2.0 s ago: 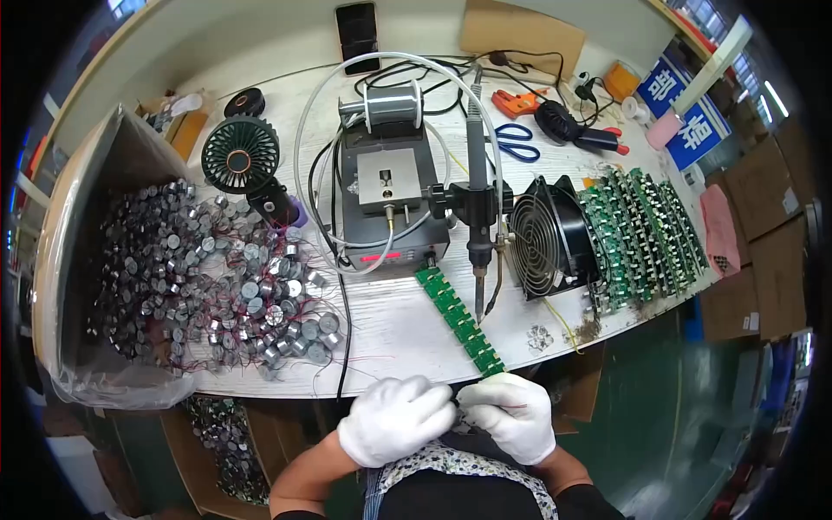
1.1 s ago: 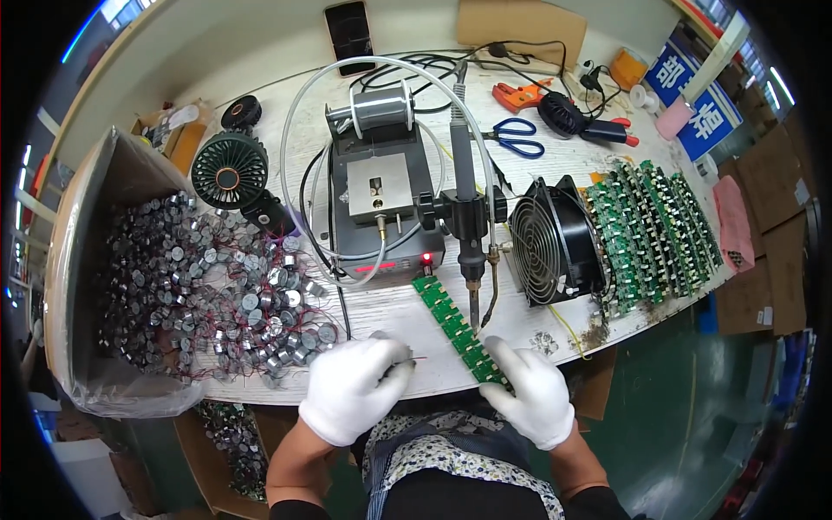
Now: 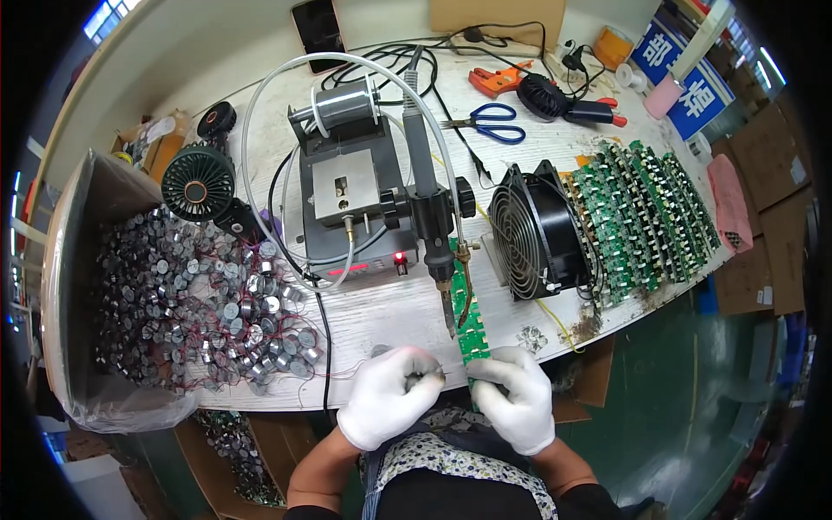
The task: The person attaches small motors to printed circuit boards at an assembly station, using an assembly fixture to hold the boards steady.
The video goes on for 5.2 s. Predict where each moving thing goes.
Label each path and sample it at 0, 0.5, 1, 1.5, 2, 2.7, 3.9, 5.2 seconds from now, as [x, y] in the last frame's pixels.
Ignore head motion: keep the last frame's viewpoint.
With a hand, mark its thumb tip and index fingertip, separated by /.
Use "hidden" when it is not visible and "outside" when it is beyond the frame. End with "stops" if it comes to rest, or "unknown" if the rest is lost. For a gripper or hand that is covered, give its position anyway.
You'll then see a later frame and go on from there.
green circuit board strip: [469, 325] [458, 325] [473, 321] [457, 313] [468, 265] [464, 251] [465, 249] [462, 259]
left hand: [436, 377]/[430, 371] [442, 373]/[436, 366] [438, 371]/[432, 370] [428, 375]/[424, 370] [436, 353]/[435, 353] [434, 340]/[429, 346] [435, 339]/[426, 342] [433, 347]/[425, 347]
right hand: [480, 383]/[475, 365] [467, 389]/[465, 368] [498, 384]/[491, 351] [464, 398]/[466, 355] [467, 360]/[488, 302] [464, 348]/[486, 285] [463, 347]/[487, 282] [462, 353]/[484, 294]

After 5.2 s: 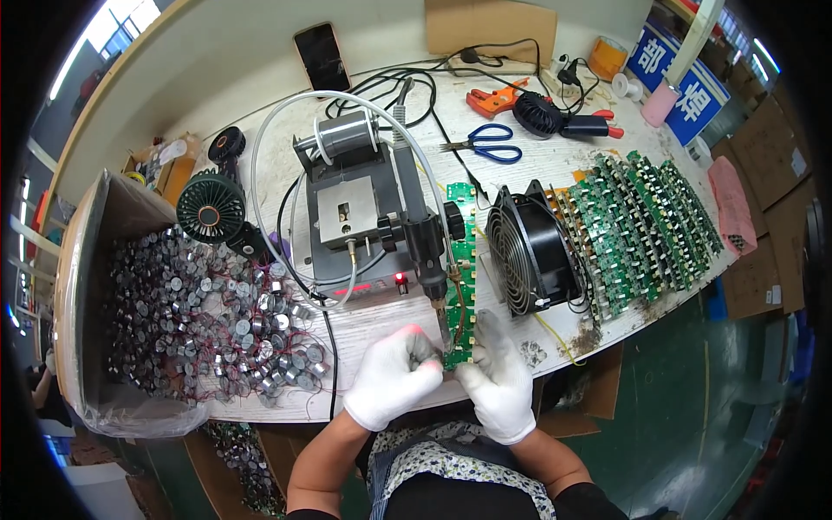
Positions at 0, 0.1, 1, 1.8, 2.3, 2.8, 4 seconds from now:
green circuit board strip: [460, 278] [458, 281] [476, 320] [476, 313] [473, 313] [463, 313] [458, 321]
left hand: [434, 362]/[426, 362] [434, 364]/[427, 363] [218, 411]/[218, 407] [296, 367]/[285, 368] [357, 383]/[356, 377] [421, 385]/[422, 373] [437, 383]/[430, 381]
right hand: [461, 368]/[482, 311] [462, 368]/[483, 311] [483, 376]/[476, 357] [483, 374]/[476, 354] [474, 377]/[469, 369] [457, 392]/[461, 373] [458, 394]/[459, 383]

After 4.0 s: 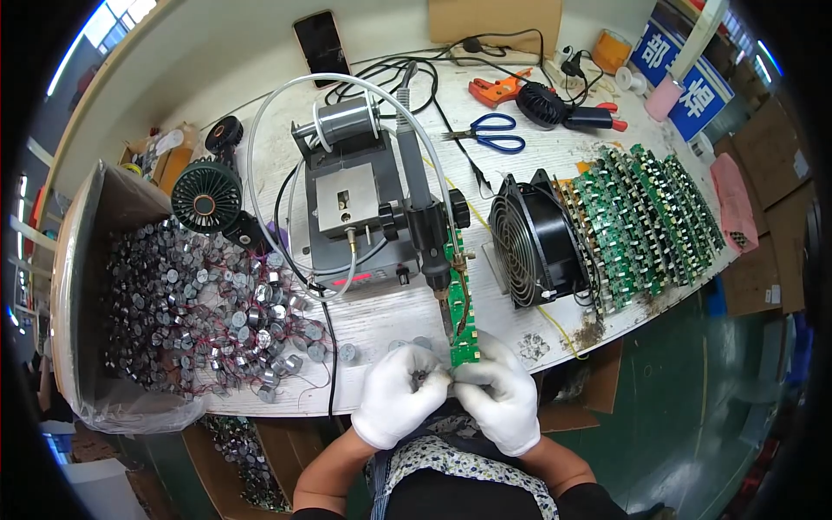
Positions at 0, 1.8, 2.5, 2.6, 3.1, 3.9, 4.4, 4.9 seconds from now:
green circuit board strip: [462, 312] [461, 269] [468, 267] [469, 268] [466, 272] stops
small silver wired motor: [398, 347] [399, 336] [408, 334] [408, 333] [411, 331] [413, 323] stops
left hand: [440, 375]/[432, 374] [439, 354]/[429, 354] [445, 358]/[438, 358] [444, 357]/[437, 359] [441, 358]/[434, 358] [438, 350]/[429, 351] stops
right hand: [461, 387]/[462, 376] [459, 371]/[480, 323] [459, 368]/[481, 322] [459, 369]/[482, 322] [459, 367]/[481, 324] [457, 371]/[477, 327] stops

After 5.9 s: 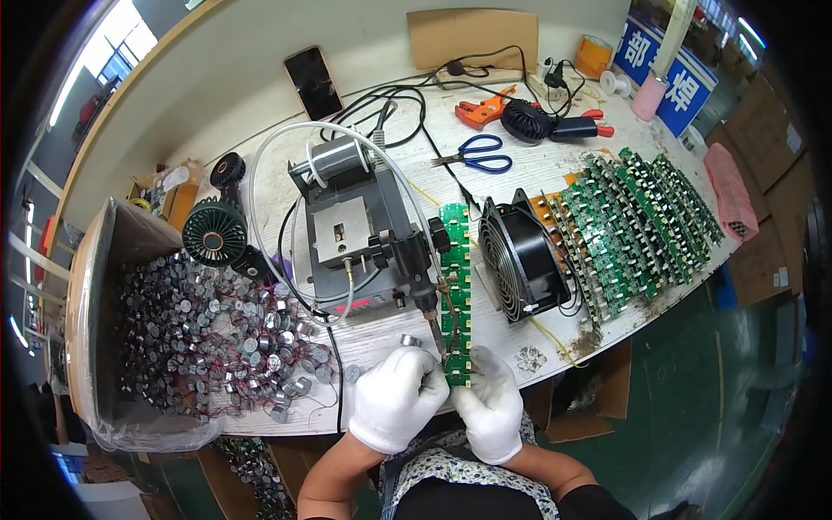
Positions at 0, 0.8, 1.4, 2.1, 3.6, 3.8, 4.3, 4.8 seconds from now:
green circuit board strip: [456, 296] [452, 300] [460, 291] [453, 302] [458, 302] [458, 304] [453, 320] [453, 328]
small silver wired motor: [411, 342] [413, 338] [410, 336] [410, 335] [415, 342] [413, 342] [418, 341] [430, 345]
right hand: [456, 391]/[472, 347] [457, 387]/[474, 341] [458, 382]/[477, 337] [457, 384]/[472, 340] [453, 384]/[471, 330] stops

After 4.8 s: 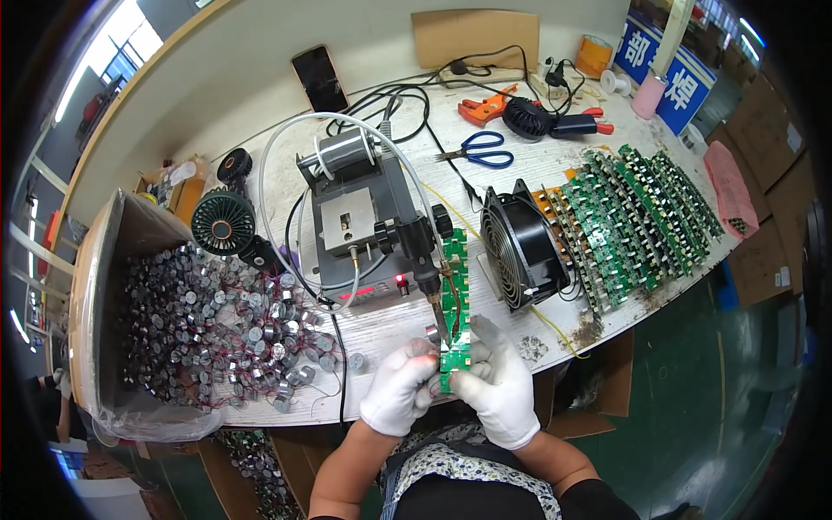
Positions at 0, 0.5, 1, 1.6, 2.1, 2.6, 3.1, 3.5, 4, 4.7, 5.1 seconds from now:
green circuit board strip: [455, 311] [454, 318] [436, 338] [450, 339] stops
small silver wired motor: [358, 363] [358, 363] [362, 364] hidden hidden hidden [398, 368] [402, 370] [393, 370] [379, 371] [381, 369]
left hand: [430, 356]/[435, 361] [442, 367]/[450, 368] [373, 368]/[357, 358] [439, 412]/[434, 405] [415, 414]/[426, 403] [394, 389]/[400, 377] [443, 400]/[442, 388] [442, 397]/[441, 389] [371, 375]/[372, 367] [438, 399]/[436, 392] [436, 393]/[431, 387]
right hand: [455, 374]/[474, 319] [465, 376]/[483, 322] [472, 392]/[463, 368] [452, 405]/[449, 387] [462, 397]/[453, 389] [460, 392]/[457, 383] [460, 394]/[458, 380] [455, 400]/[455, 380] [462, 399]/[461, 375] stops

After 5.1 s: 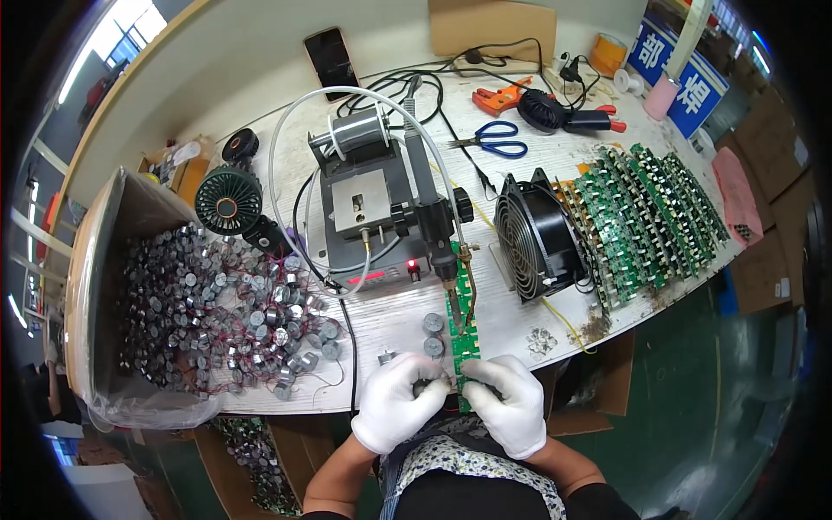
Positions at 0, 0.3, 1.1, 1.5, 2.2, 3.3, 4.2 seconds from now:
green circuit board strip: [464, 330] [456, 336] [466, 308] [470, 289] [473, 286] [468, 299] [472, 300]
left hand: [443, 384]/[438, 378] [443, 379]/[436, 372] [443, 352]/[439, 354] [442, 340]/[440, 338] [450, 340]/[443, 335] [445, 349]/[436, 353] [440, 347]/[437, 347]
right hand: [469, 389]/[468, 369] [464, 393]/[463, 372] [463, 367]/[478, 351] [463, 357]/[480, 336] [466, 353]/[482, 336] [464, 363]/[479, 346] [467, 361]/[479, 348]

